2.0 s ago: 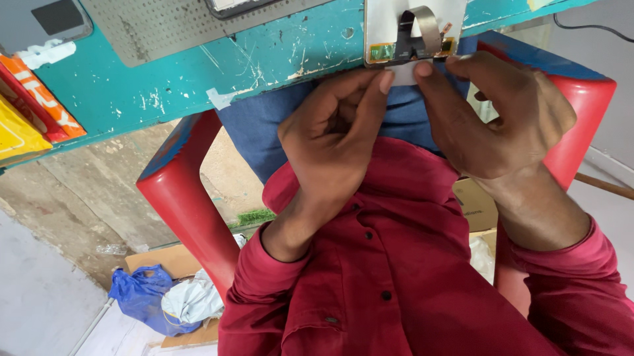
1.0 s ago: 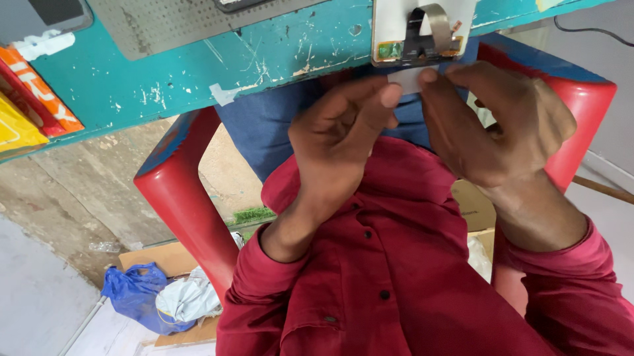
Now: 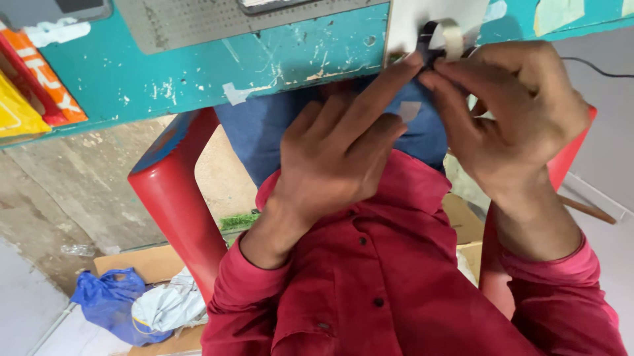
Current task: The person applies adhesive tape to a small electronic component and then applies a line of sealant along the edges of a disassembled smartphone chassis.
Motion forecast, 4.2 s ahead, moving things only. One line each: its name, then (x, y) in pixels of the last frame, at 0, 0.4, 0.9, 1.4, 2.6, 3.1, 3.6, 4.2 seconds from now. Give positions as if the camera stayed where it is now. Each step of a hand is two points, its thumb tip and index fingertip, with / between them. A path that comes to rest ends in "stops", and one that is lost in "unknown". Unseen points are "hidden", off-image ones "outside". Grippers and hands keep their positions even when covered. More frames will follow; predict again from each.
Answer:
small white tape strip: (408, 111) (392, 98) (385, 98) (384, 92) (381, 90) (382, 90) (381, 97) (375, 101)
left hand: (394, 117)/(384, 120) (371, 107)/(365, 101) (367, 108)/(362, 101) (363, 101)/(354, 109) (360, 96)/(357, 98) (369, 103)/(357, 99) (371, 104)/(363, 102) (370, 104)/(355, 118)
right hand: (429, 77)/(451, 63) (450, 51)/(461, 45) (435, 66)/(435, 46) (446, 65)/(440, 57) (424, 64)/(448, 60) (435, 89)/(454, 60) (440, 82)/(433, 66) (441, 67)/(433, 64)

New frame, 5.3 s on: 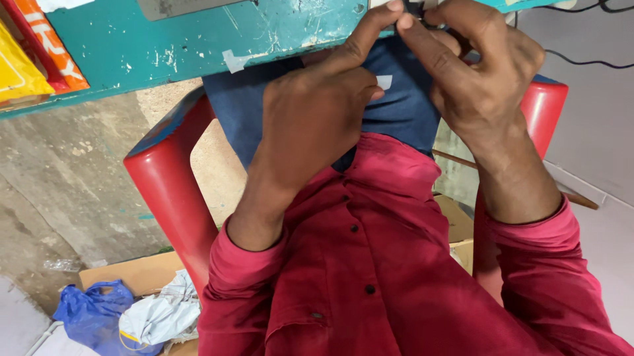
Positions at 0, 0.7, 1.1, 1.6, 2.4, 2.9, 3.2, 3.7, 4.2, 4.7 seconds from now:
small white tape strip: (382, 82) (385, 88) (391, 87) (393, 111) (391, 114) (396, 72) hidden hidden hidden hidden
left hand: (378, 87)/(359, 100) (372, 91)/(363, 99) (377, 96)/(368, 94) (379, 123)/(378, 114) (378, 121)/(380, 115) (370, 92)/(375, 88) (369, 83)/(374, 83) (369, 86)/(375, 85) (386, 105)/(392, 96) (404, 37)/outside
right hand: (441, 29)/(407, 23) (451, 44)/(419, 1) (442, 39)/outside (412, 103)/(419, 61) (406, 114)/(399, 109) (415, 71)/(408, 69) (475, 15)/(466, 20) (480, 37)/(493, 35) (465, 53)/(490, 19) (434, 51)/(430, 28)

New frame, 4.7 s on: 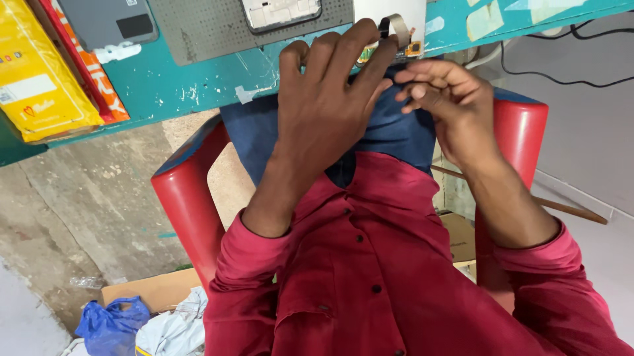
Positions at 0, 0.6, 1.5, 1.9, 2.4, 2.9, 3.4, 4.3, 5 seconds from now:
small white tape strip: hidden hidden hidden hidden hidden (403, 77) (385, 116) (386, 104) (394, 58)
phone display panel with flex cable: (390, 17) (390, 17) (390, 17) (390, 17) (390, 17) (390, 17) (390, 17) (390, 17) (382, 28)
left hand: (384, 80)/(386, 44) (385, 76)/(388, 42) (383, 130)/(398, 118) (389, 131)/(405, 118) (388, 129)/(402, 117) (379, 109)/(384, 84) (374, 115)/(376, 104) (390, 115)/(392, 92) (387, 52)/(367, 64)
right hand: (417, 88)/(412, 69) (404, 80)/(433, 52) (462, 61)/(464, 35) (457, 32)/(453, 34) (444, 37)/(452, 25) (409, 77)/(414, 69) (402, 119)/(397, 115) (401, 95)/(405, 86) (403, 54)/(413, 40)

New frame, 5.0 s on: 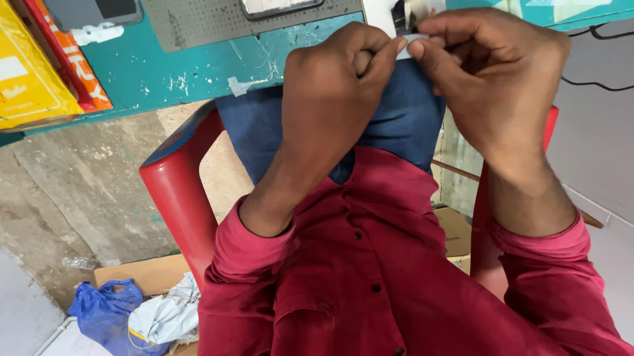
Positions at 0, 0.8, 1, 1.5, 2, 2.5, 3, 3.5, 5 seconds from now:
small white tape strip: (408, 46) (408, 43) (406, 38) (406, 41) (402, 38) (402, 35) (397, 42) (395, 45) (391, 39)
phone display panel with flex cable: (398, 12) (398, 1) outside outside outside outside outside stops
left hand: (401, 40)/(379, 52) (392, 37)/(367, 43) (382, 37)/(365, 39) (398, 25)/(358, 24) (385, 25)/(360, 33) (378, 29)/(358, 30) (387, 34)/(360, 28) (376, 52)/(364, 36) (385, 50)/(367, 32)
right hand: (419, 42)/(430, 28) (434, 26)/(468, 14) (437, 15)/outside (425, 25)/(463, 6) (422, 36)/outside (428, 35)/outside (406, 39)/outside (429, 14)/outside (415, 46)/(460, 1)

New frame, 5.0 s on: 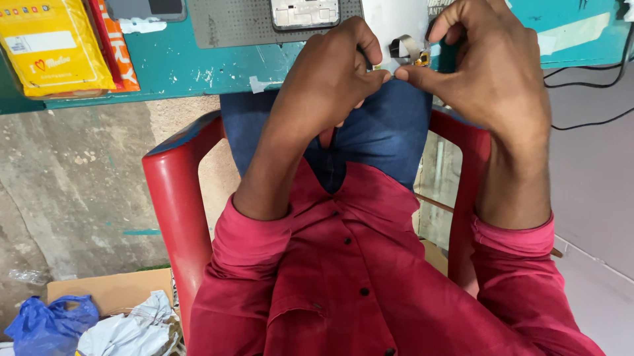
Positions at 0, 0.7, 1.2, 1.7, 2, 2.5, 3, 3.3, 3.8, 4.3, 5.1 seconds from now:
small white tape strip: (389, 67) (392, 72) (392, 71) (399, 73) hidden hidden hidden hidden (307, 31) outside outside
phone display panel with flex cable: (394, 19) (389, 24) (389, 19) (388, 4) outside outside outside outside outside outside outside
smartphone chassis: (305, 9) (305, 9) (305, 9) (305, 9) (305, 9) outside outside outside outside outside outside
left hand: (384, 75)/(370, 59) (379, 80)/(369, 62) (380, 80)/(371, 62) (383, 83)/(369, 69) outside outside outside outside outside outside (318, 9)/outside
right hand: (408, 75)/(444, 43) (411, 67)/(454, 47) (414, 67)/(453, 41) (427, 39)/(452, 34) (404, 15)/outside (314, 26)/outside outside (348, 3)/outside outside (6, 11)/outside (302, 46)/outside

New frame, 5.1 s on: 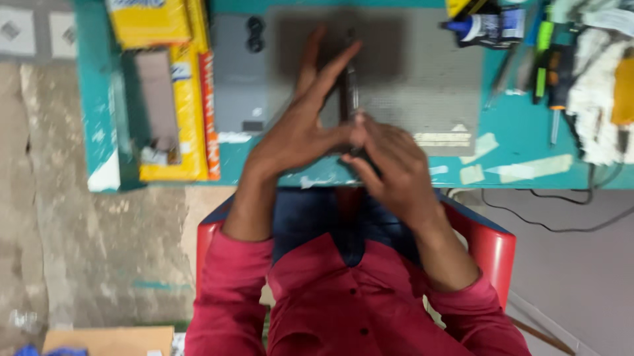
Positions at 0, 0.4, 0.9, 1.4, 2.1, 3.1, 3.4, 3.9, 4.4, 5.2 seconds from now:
smartphone chassis: (351, 91) (368, 94) (372, 112) (378, 129) stops
glue tube with blue cap: (487, 27) (487, 27) (501, 23) (485, 23) (423, 80) (443, 37) (448, 31) (450, 43) (443, 54) (437, 54)
left hand: (364, 140)/(352, 50) (366, 182)/(359, 43) (361, 188)/(342, 61) (340, 198)/(338, 71) (429, 47)/(431, 33) (433, 76)/(437, 24) (422, 62)/(428, 35) (418, 69)/(433, 47) (414, 64)/(425, 51) (402, 57)/(399, 57)
right hand: (348, 158)/(361, 118) (378, 164)/(386, 122) (523, 5)/outside outside (428, 57)/(431, 15) (477, 30)/outside (467, 34)/outside (466, 48)/(490, 14) (444, 67)/(451, 31) (451, 63)/(455, 40)

